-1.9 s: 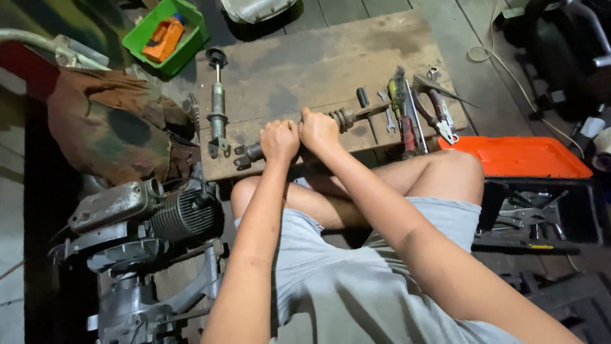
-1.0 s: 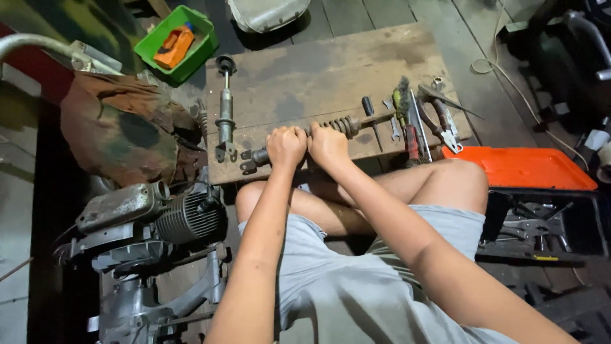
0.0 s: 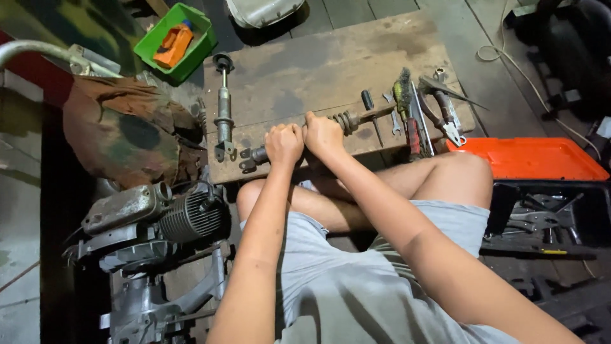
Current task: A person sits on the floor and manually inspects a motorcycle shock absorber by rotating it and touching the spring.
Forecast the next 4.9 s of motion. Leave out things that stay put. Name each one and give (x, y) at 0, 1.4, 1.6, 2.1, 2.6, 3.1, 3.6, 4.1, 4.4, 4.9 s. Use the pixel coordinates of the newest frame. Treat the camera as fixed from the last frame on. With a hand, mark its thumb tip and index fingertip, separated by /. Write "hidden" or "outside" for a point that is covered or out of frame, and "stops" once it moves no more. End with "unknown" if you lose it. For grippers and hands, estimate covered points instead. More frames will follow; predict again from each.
right hand: (310, 125)/(313, 124) (309, 130)/(315, 130) (308, 129)/(315, 127) (313, 132)/(321, 128) (311, 133)/(320, 130) (311, 135)/(316, 136) (311, 135)/(316, 136) (310, 128)/(314, 129) (311, 132)/(316, 132) (310, 134)/(314, 135)

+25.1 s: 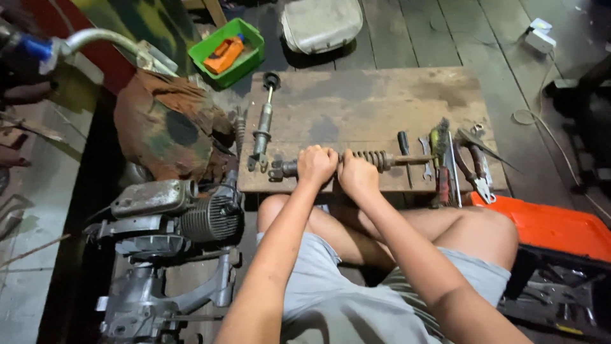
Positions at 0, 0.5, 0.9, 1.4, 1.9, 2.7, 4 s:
right hand: (341, 161)/(350, 165) (344, 167)/(349, 165) (343, 171)/(348, 170) (343, 167)/(348, 169) (337, 163)/(343, 162) (339, 154)/(344, 154) (342, 161)/(347, 161)

